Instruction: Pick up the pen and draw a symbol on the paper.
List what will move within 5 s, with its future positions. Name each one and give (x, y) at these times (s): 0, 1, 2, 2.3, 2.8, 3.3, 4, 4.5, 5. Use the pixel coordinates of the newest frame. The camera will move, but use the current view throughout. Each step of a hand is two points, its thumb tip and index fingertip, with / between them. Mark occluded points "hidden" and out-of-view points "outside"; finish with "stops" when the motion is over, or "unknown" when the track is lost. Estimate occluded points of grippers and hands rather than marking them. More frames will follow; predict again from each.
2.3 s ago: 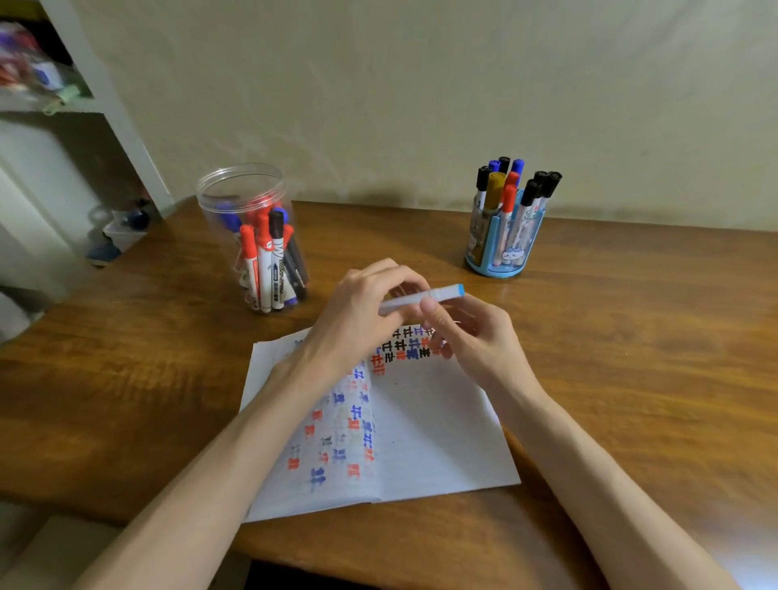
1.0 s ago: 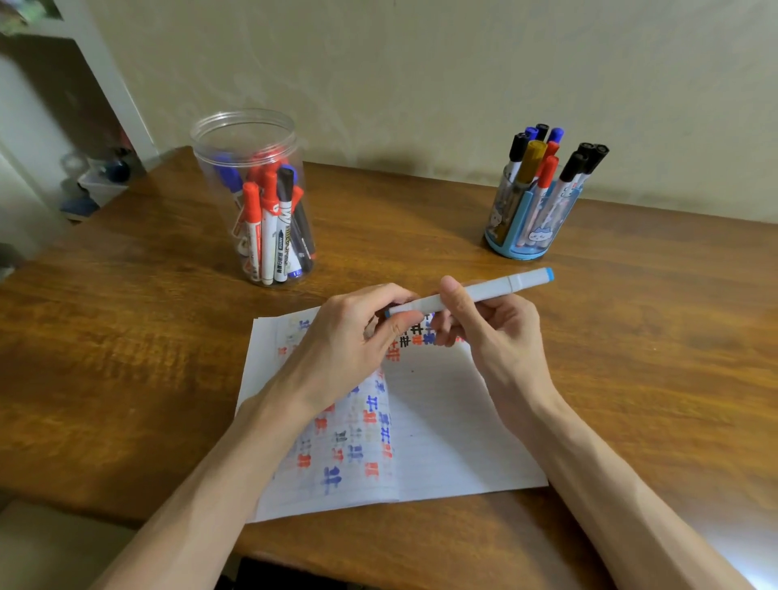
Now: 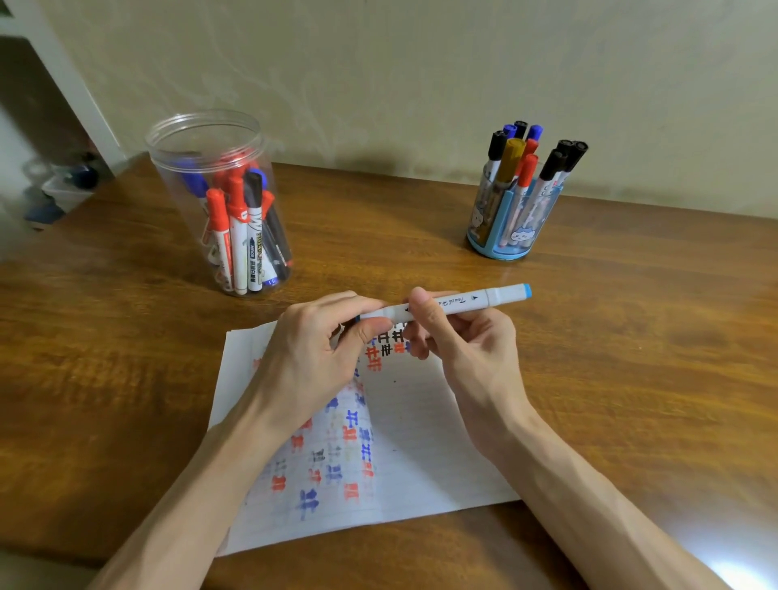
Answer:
white marker with blue end: (447, 304) (441, 309) (558, 275) (473, 300) (451, 311) (445, 316) (444, 314) (461, 307) (459, 324)
white marker cap with blue tip: (381, 315) (371, 326) (282, 281) (331, 314) (338, 334) stops
left hand: (385, 315)/(389, 308) (391, 326)/(396, 326) (281, 281)/(299, 278) (348, 319)/(362, 298) (365, 367)/(373, 317) (366, 363)/(370, 315) stops
right hand: (420, 296)/(404, 315) (417, 297)/(410, 319) (528, 260)/(531, 281) (441, 291)/(432, 315) (411, 328)/(410, 340) (401, 332)/(404, 341) (405, 332)/(408, 342) (420, 322)/(420, 322) (417, 328)/(428, 328)

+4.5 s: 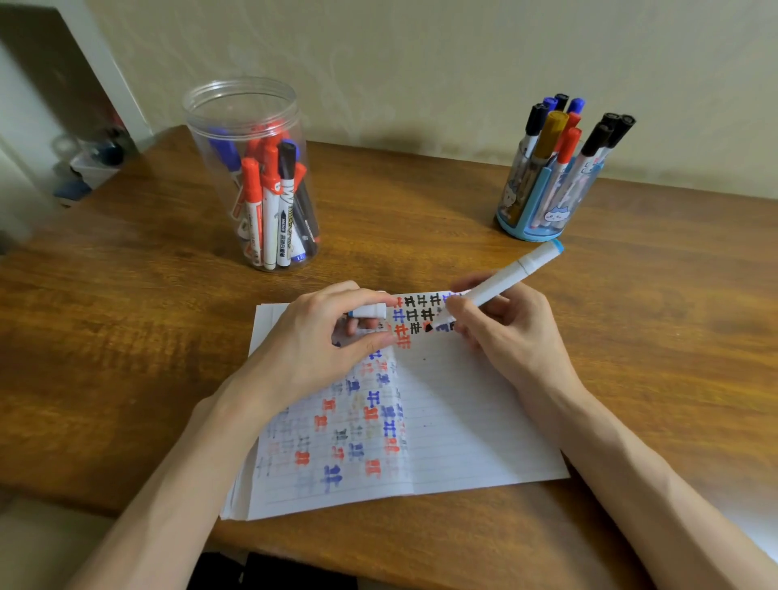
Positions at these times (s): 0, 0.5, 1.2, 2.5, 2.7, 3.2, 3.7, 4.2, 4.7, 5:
white marker with blue end: (495, 285) (493, 302) (491, 308) (495, 312) (499, 298) (450, 304) (442, 319) (440, 318) (400, 308) (281, 306)
white marker cap with blue tip: (368, 311) (367, 311) (368, 311) (368, 312) (372, 306) (377, 305) (374, 310) (374, 308) (359, 279) (225, 255)
left hand: (393, 337)/(399, 292) (394, 337)/(398, 291) (394, 337)/(398, 291) (389, 329)/(399, 291) (382, 316)/(394, 275) (386, 318)/(390, 294) (380, 318)/(388, 283) (382, 314)/(389, 285) (383, 293)/(376, 283) (260, 281)/(267, 256)
right hand: (452, 300)/(452, 300) (450, 305)/(460, 306) (446, 316)/(458, 325) (446, 326)/(456, 329) (456, 302)/(460, 304) (445, 306)/(430, 297) (446, 321)/(442, 328) (442, 316)/(441, 328) (424, 332)/(422, 313) (376, 357)/(360, 335)

